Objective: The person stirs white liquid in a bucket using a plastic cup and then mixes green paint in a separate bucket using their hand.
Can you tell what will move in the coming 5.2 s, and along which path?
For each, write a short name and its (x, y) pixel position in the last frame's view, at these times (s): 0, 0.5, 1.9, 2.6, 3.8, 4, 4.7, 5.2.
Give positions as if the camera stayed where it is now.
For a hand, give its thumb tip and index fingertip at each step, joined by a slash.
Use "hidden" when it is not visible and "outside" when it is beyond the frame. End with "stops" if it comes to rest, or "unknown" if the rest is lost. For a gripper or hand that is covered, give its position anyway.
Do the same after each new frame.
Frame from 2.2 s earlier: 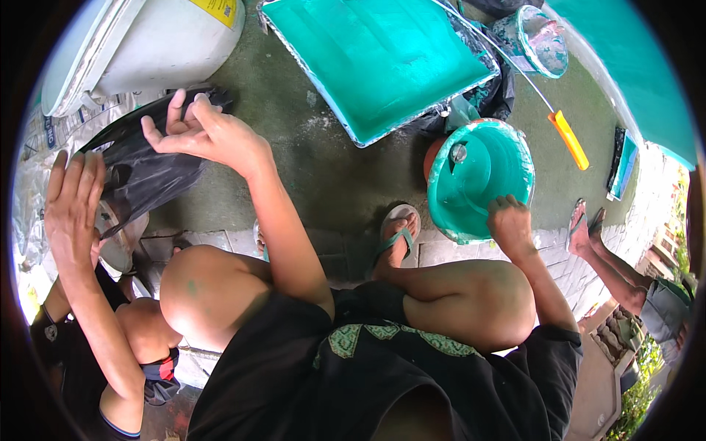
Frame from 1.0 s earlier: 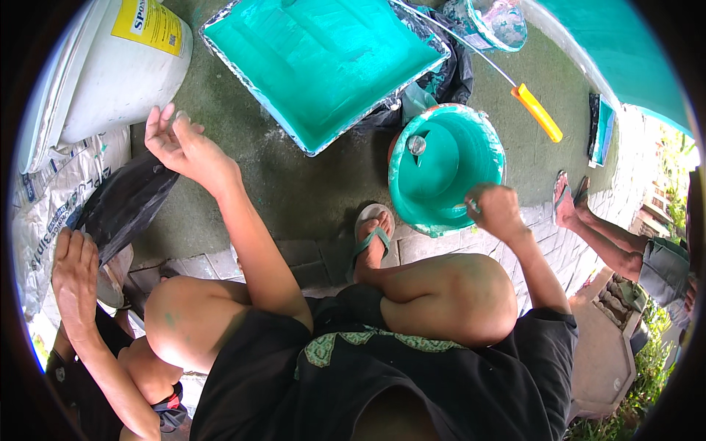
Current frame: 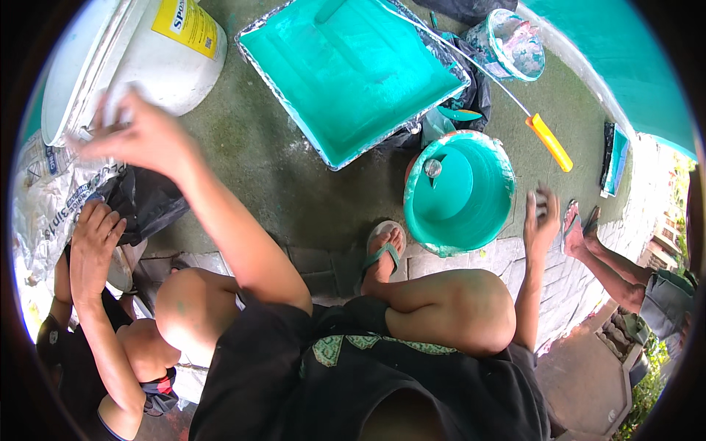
paint scraper with wide blade: (432, 173) (432, 173) (457, 200) (461, 210) (469, 186) (473, 188) (453, 215) (449, 213)
left hand: (133, 87)/(83, 121) (399, 128)/(408, 117) (414, 166)/(415, 161) (415, 165)/(415, 162) (415, 166)/(416, 163) (412, 173)/(409, 162) (165, 168)/(166, 165) (158, 187)/(152, 204)
right hand: (530, 193)/(540, 185) (515, 215)/(530, 215) (456, 207)/(466, 195) (459, 211)/(470, 201) (467, 189)/(478, 181) (473, 191)/(483, 186) (453, 220)/(461, 213) (453, 224)/(463, 211)

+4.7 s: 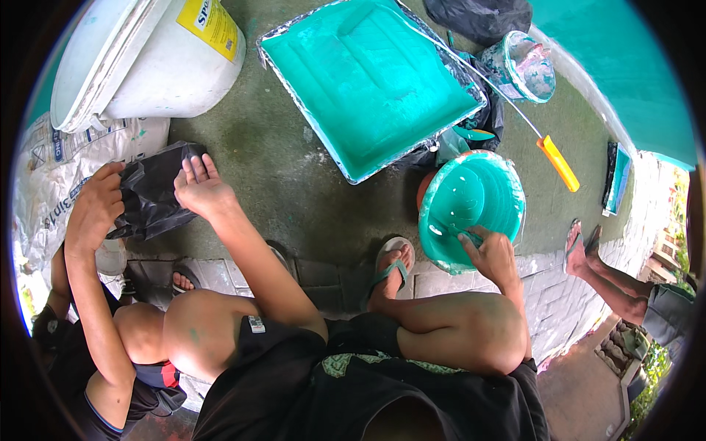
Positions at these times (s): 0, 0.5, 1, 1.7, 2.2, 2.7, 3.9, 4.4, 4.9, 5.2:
paint scraper with wide blade: (463, 234) (460, 232) (460, 233) (459, 231) (460, 230) (461, 229) (466, 221) (481, 218) (476, 210) (491, 209)
left hand: (178, 168)/(178, 165) (168, 186)/(159, 204) (164, 188)/(158, 201) (161, 189)/(156, 197) (163, 189)/(156, 199) (163, 187)/(153, 199) (281, 114)/(269, 112) (285, 114)/(281, 109) stops
right hand: (464, 239)/(471, 232) (463, 242)/(473, 230) (462, 241)/(473, 230) (462, 238)/(472, 227) (462, 237)/(473, 226) (463, 236)/(472, 224) (471, 231)/(477, 216) (484, 230)/(491, 220) (473, 217)/(481, 206) (488, 214)/(498, 205)

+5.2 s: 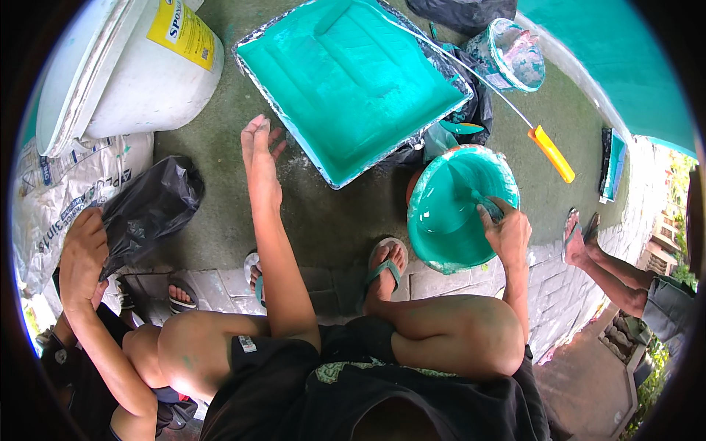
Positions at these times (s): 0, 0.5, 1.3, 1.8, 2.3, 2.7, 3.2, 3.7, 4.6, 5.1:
bucket coated in teal paint: (463, 207) (463, 207) (463, 207) (462, 206) (466, 208) (499, 215) (495, 186) (507, 172) (500, 159) (499, 158)
paint scraper with wide blade: (484, 204) (466, 222) (484, 236) (472, 230) (481, 236) (522, 248) (535, 216) (554, 199) (552, 183) (552, 182)
left hand: (263, 121)/(262, 115) (264, 121)/(265, 115) (399, 144)/(396, 145) (423, 199)/(412, 170) (420, 206)/(421, 189) (423, 215)/(445, 181) (418, 218)/(427, 154) (443, 208)/(430, 142) (441, 198)/(435, 145) (439, 199)/(433, 146)
right hand: (482, 210)/(492, 200) (468, 229)/(475, 221) (506, 255)/(505, 263) (505, 243)/(498, 237) (509, 233)/(508, 225) (556, 245)/(556, 235) (569, 203)/(574, 191) (585, 178)/(594, 167) (581, 159)/(597, 140) (581, 158)/(599, 134)

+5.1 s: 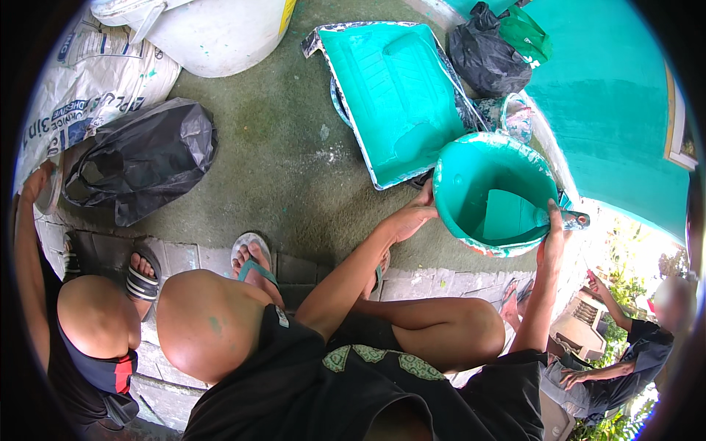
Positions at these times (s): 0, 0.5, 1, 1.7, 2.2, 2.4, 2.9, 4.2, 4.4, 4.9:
paint scraper with wide blade: (524, 217) (523, 215) (520, 217) (519, 215) (518, 215) (519, 215) (520, 215) (515, 219) (513, 221) (509, 223)
right hand: (549, 204)/(563, 191) (550, 202)/(562, 191) (546, 205)/(560, 193) (547, 203)/(558, 192) (546, 201)/(558, 190) (547, 201)/(559, 189) (548, 203)/(556, 195) (547, 211)/(540, 201) (545, 214)/(537, 205) (543, 218)/(532, 209)

